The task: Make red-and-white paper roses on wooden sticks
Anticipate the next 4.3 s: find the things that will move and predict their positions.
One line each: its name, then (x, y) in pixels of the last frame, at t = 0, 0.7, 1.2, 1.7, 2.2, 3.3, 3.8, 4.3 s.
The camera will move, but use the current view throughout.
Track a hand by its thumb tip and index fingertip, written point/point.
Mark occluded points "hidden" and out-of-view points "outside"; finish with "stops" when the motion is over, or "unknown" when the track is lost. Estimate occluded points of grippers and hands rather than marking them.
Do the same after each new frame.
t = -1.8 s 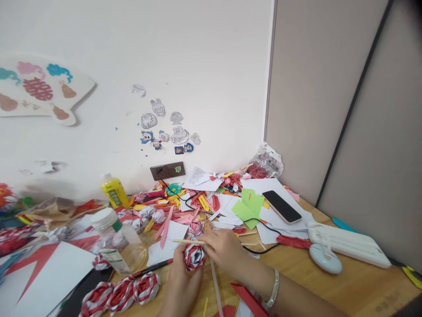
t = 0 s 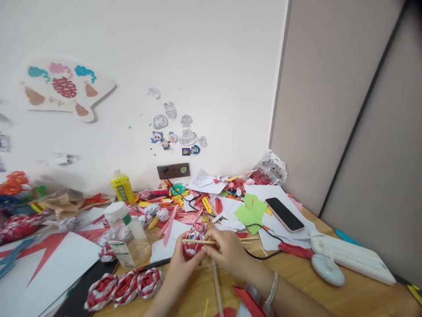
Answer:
thin wooden stick: (210, 242) (213, 234) (207, 237) (209, 238) (209, 238) (210, 240) (210, 239) (214, 237)
left hand: (204, 248)/(193, 234) (207, 253)/(197, 232) (206, 251)/(200, 240) (207, 254)/(200, 243) (207, 255)/(201, 242) (207, 253)/(199, 240) stops
right hand: (203, 249)/(204, 244) (208, 237)/(199, 235) (205, 240)/(199, 234) (206, 240)/(198, 238) (208, 239)/(207, 242) (206, 238)/(206, 243) (206, 239)/(205, 241) (206, 239)/(205, 236)

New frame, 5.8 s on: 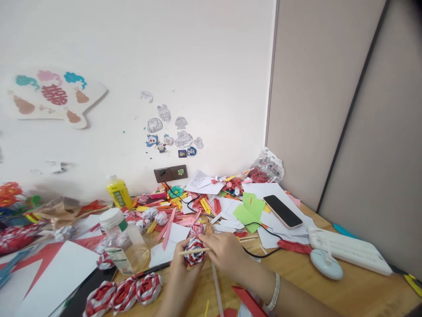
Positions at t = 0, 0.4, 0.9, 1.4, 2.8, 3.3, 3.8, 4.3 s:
thin wooden stick: (209, 249) (212, 240) (215, 226) (210, 239) stops
right hand: (205, 246)/(197, 238) (207, 241)/(199, 240) (212, 228)/(204, 223) (206, 240)/(199, 238) (206, 238)/(201, 230) (208, 238)/(201, 234) (206, 239)/(203, 241) (207, 240)/(202, 243)

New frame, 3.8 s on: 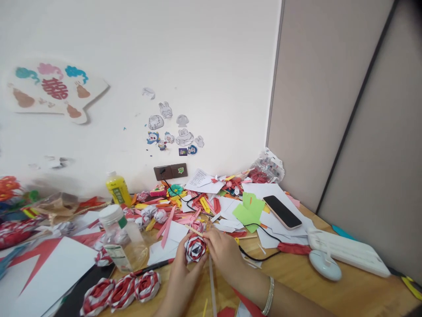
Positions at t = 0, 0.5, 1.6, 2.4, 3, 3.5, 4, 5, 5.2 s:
right hand: (206, 238)/(202, 240) (206, 239)/(202, 242) (206, 237)/(205, 240) (206, 239)/(198, 237) (203, 244)/(194, 232) (204, 241)/(197, 227) (202, 244)/(194, 232) (203, 243)/(197, 242) (202, 244)/(197, 240)

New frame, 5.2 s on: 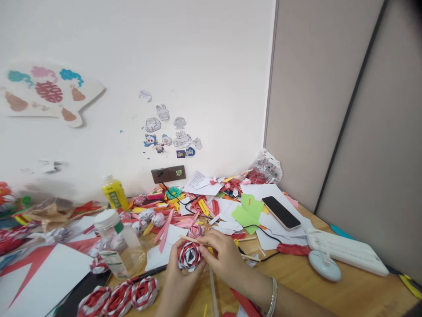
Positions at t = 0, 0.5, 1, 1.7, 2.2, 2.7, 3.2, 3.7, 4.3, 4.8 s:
red-and-white paper rose: (189, 255) (191, 257) (191, 257) (191, 257) (191, 257) (191, 259) (191, 259) (186, 248) (197, 253) (194, 253)
thin wooden stick: (208, 246) (211, 248) (210, 248) (214, 240) (214, 240) (209, 249) (208, 250) (210, 237) (212, 242) (211, 243)
left hand: (202, 256)/(188, 241) (203, 255)/(191, 242) (203, 256)/(191, 243) (203, 256)/(190, 240) (202, 257)/(189, 241) (200, 258)/(191, 243) (201, 257)/(191, 243) (198, 252)/(185, 235) (206, 259)/(198, 237) (204, 257)/(194, 238)
right hand: (201, 248)/(196, 244) (204, 245)/(200, 250) (202, 246)/(199, 249) (201, 245)/(201, 241) (202, 246)/(203, 248) (201, 245)/(201, 252) (204, 247)/(203, 252) (204, 239)/(201, 230) (208, 236)/(198, 232) (205, 242)/(197, 240)

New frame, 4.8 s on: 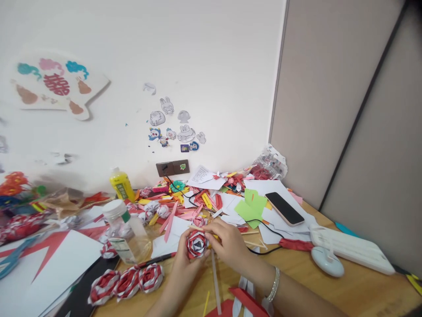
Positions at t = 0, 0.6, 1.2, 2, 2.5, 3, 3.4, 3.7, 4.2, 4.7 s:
left hand: (207, 248)/(198, 230) (210, 251)/(201, 233) (207, 251)/(201, 233) (208, 249)/(200, 235) (206, 245)/(195, 225) (204, 243)/(187, 226) (205, 249)/(186, 224) (203, 248)/(192, 225) (203, 248)/(193, 225) (204, 250)/(194, 228)
right hand: (208, 234)/(201, 232) (209, 235)/(205, 236) (207, 233)/(207, 234) (210, 238)/(200, 233) (217, 225)/(210, 221) (208, 236)/(199, 234) (208, 233)/(197, 230) (208, 233)/(199, 225) (209, 232)/(200, 223) (207, 232)/(201, 231)

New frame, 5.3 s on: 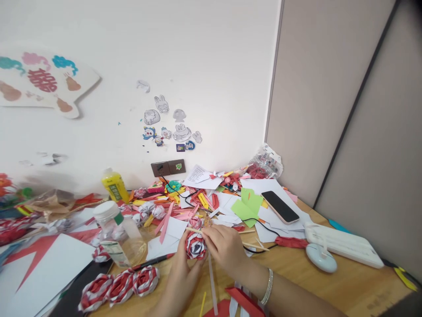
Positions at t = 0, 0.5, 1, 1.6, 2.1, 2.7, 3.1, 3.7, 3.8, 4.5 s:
thin wooden stick: (212, 236) (218, 231) (221, 232) (223, 231) (224, 229) (220, 233) (218, 233) (216, 239) (217, 239) (211, 245)
right hand: (205, 235)/(200, 237) (211, 226)/(208, 229) (214, 228)/(210, 229) (211, 229)/(210, 230) (208, 229)/(214, 233) (208, 232)/(205, 233) (204, 232)/(203, 234) (205, 233)/(202, 236) (205, 233)/(200, 235) (206, 233)/(203, 236)

